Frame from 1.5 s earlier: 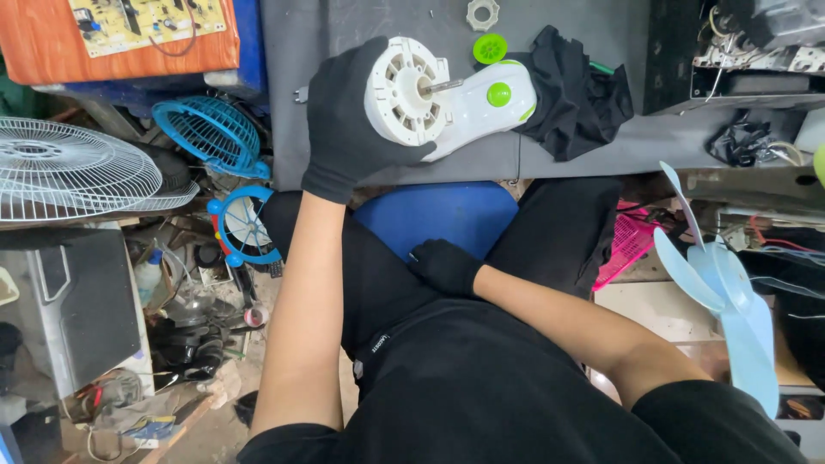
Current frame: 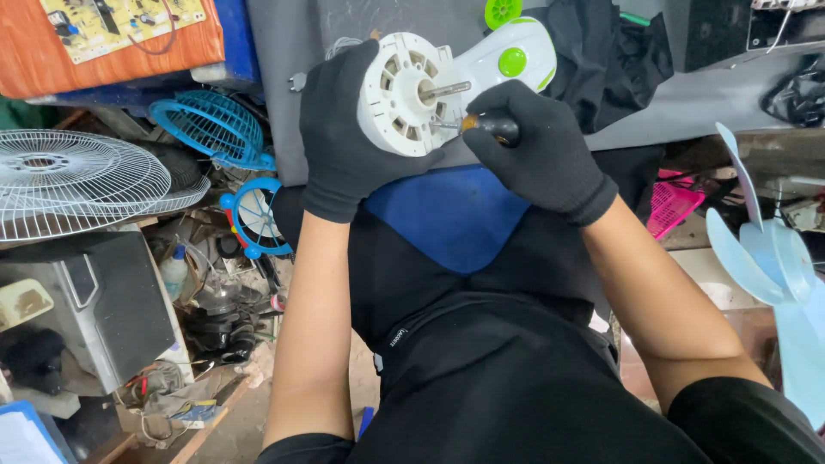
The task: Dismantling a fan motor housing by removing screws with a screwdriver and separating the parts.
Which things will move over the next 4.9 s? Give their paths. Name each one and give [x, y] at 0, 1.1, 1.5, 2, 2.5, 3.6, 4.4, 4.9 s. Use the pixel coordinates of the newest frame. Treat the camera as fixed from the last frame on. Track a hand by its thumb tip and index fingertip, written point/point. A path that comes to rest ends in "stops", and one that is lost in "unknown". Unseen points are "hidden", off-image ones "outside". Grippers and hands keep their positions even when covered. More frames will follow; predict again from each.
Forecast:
amber-handled screwdriver: [482, 125] [453, 112] [458, 99] [449, 96] [454, 100] [459, 108] [448, 117] [549, 67]
left hand: [450, 130]/[375, 48] [444, 119]/[374, 39] [450, 124]/[377, 36] [453, 129]/[381, 40] [452, 129]/[377, 37] [459, 127]/[391, 42] [448, 126]/[385, 47] [436, 138]/[346, 70]
right hand: [471, 131]/[475, 111] [439, 128]/[478, 104] [467, 131]/[439, 88] [451, 109]/[449, 62] [482, 123]/[478, 41] [465, 118]/[485, 104] [450, 145]/[443, 88] [599, 70]/[583, 61]

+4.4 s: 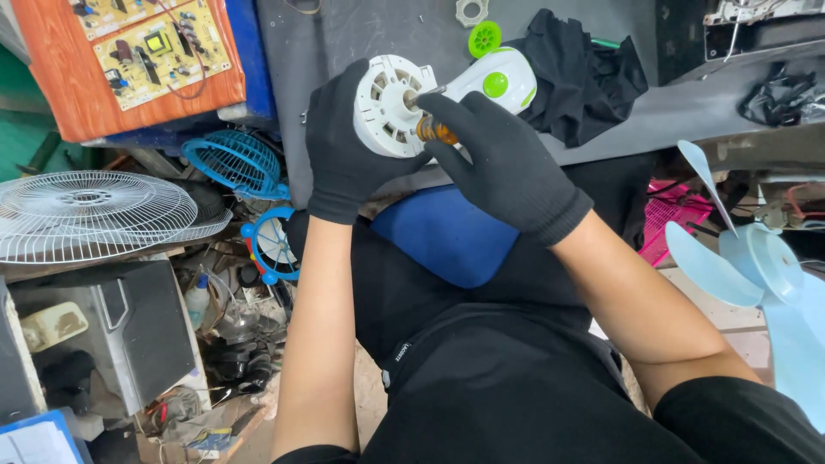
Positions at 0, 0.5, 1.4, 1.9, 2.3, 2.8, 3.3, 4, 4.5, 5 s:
white fan motor housing with base: [400, 106] [417, 110] [411, 87] [395, 117] [374, 139] [361, 144] [377, 140] [355, 142] [359, 145] [366, 132]
amber-handled screwdriver: [437, 130] [530, 84] [550, 74] [558, 79] stops
left hand: [434, 135]/[373, 68] [426, 148]/[343, 90] [397, 116]/[337, 58] [371, 129]/[317, 73] [342, 156]/[277, 120] [355, 161]/[283, 132] [385, 159]/[324, 109] [345, 155]/[287, 110] [354, 159]/[292, 109] [364, 148]/[306, 92]
right hand: [431, 146]/[420, 96] [563, 79]/[549, 73] [565, 78]/[556, 66] [485, 133]/[489, 106] [496, 126]/[524, 82] [450, 47]/[443, 36] [435, 32]/[432, 33] [448, 40]/[439, 37] [435, 46]/[431, 55] [409, 139]/[409, 126]

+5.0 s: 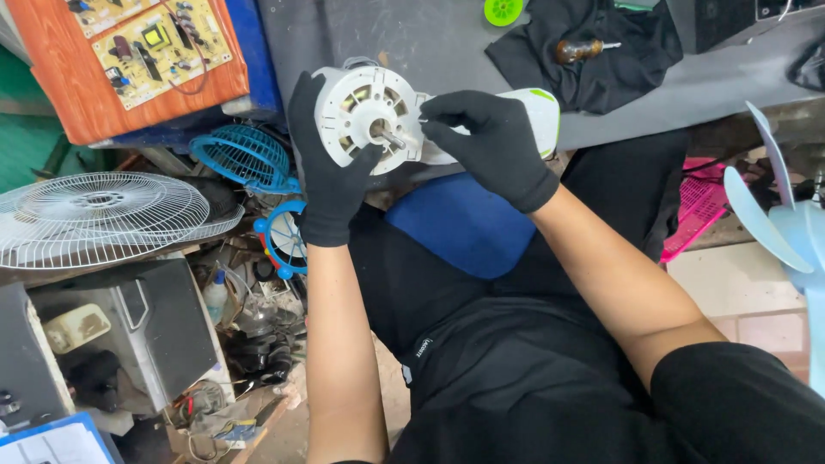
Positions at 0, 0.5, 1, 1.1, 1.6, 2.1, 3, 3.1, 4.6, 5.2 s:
white fan motor housing with base: [380, 120] [384, 118] [388, 117] [386, 118] [385, 123] [389, 117] [396, 116] [398, 116] [400, 106] [400, 105]
amber-handled screwdriver: [583, 50] [583, 50] [583, 50] [583, 50] [583, 50] [583, 50] [602, 22] [601, 15] [464, 105] [446, 108]
left hand: [379, 138]/[312, 79] [394, 134]/[329, 81] [397, 132]/[333, 82] [397, 135]/[332, 84] [394, 141]/[325, 93] [386, 137]/[319, 97] [379, 135]/[309, 92] [380, 136]/[309, 91] [400, 128]/[339, 72] [400, 126]/[336, 74]
right hand: [427, 125]/[427, 111] [419, 126]/[419, 122] [420, 126]/[421, 125] [418, 124]/[420, 125] [424, 120]/[421, 119] [426, 143]/[409, 119] [588, 32]/[606, 14] [589, 23]/[603, 11] [454, 109]/[493, 118] [459, 116]/[446, 67]

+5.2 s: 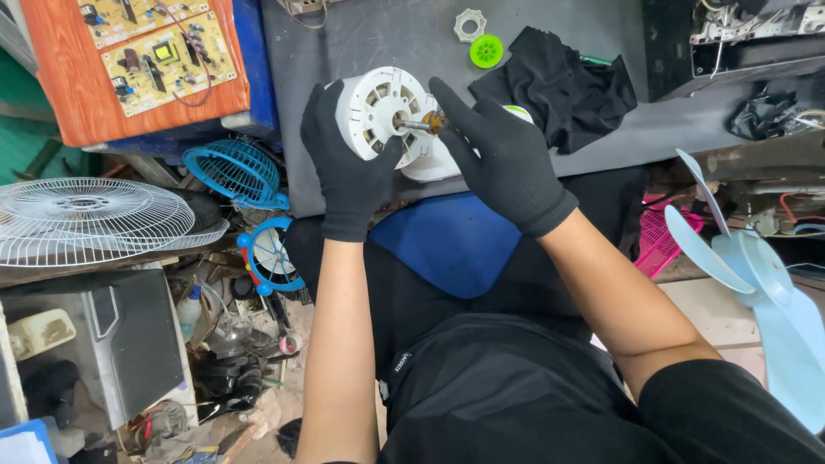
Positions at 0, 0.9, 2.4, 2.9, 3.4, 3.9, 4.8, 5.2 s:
right hand: [446, 130]/[436, 85] [442, 134]/[444, 101] [455, 125]/[447, 82] [459, 132]/[447, 82] [459, 130]/[448, 80] [450, 130]/[440, 91] [452, 127]/[453, 97] [443, 133]/[452, 103]

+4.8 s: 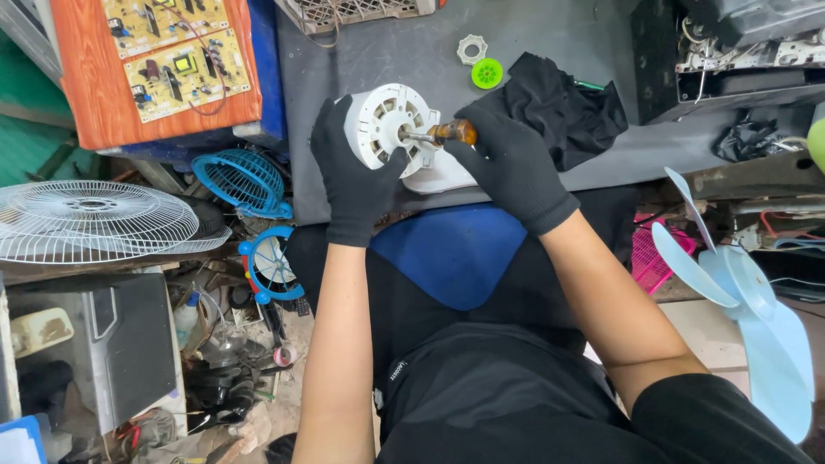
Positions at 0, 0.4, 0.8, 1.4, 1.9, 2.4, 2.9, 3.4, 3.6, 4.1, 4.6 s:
right hand: [451, 139]/[452, 111] [443, 144]/[451, 117] [448, 155]/[443, 122] [446, 136]/[451, 111] [452, 140]/[454, 112] [442, 146]/[454, 125] [437, 146]/[443, 123] [433, 141]/[456, 140] [458, 143]/[442, 102] [444, 137]/[456, 112] [482, 131]/[473, 131]

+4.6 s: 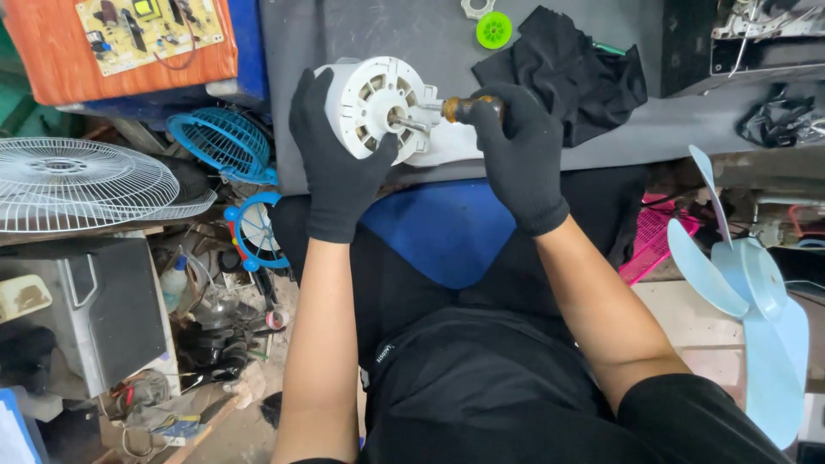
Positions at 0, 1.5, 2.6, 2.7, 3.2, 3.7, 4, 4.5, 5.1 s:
white fan motor housing with base: [389, 112] [388, 83] [395, 100] [392, 95] [389, 99] [392, 104] stops
amber-handled screwdriver: [463, 110] [417, 72] [429, 50] [419, 53] [412, 59] [427, 73] [439, 78] [441, 82] [432, 84]
left hand: [386, 135]/[326, 76] [395, 92]/[326, 39] [406, 111]/[355, 32] [402, 102]/[352, 29] [408, 109]/[350, 31] [407, 110]/[351, 40] [409, 104]/[348, 33] [411, 108]/[349, 43] [409, 102]/[350, 41]
right hand: [485, 107]/[474, 107] [427, 73]/[428, 48] [422, 61]/[418, 17] [428, 65]/[403, 18] [418, 57]/[383, 3] [443, 78]/[417, 32] [438, 90]/[439, 50] [437, 88]/[449, 60] [441, 82]/[426, 26]

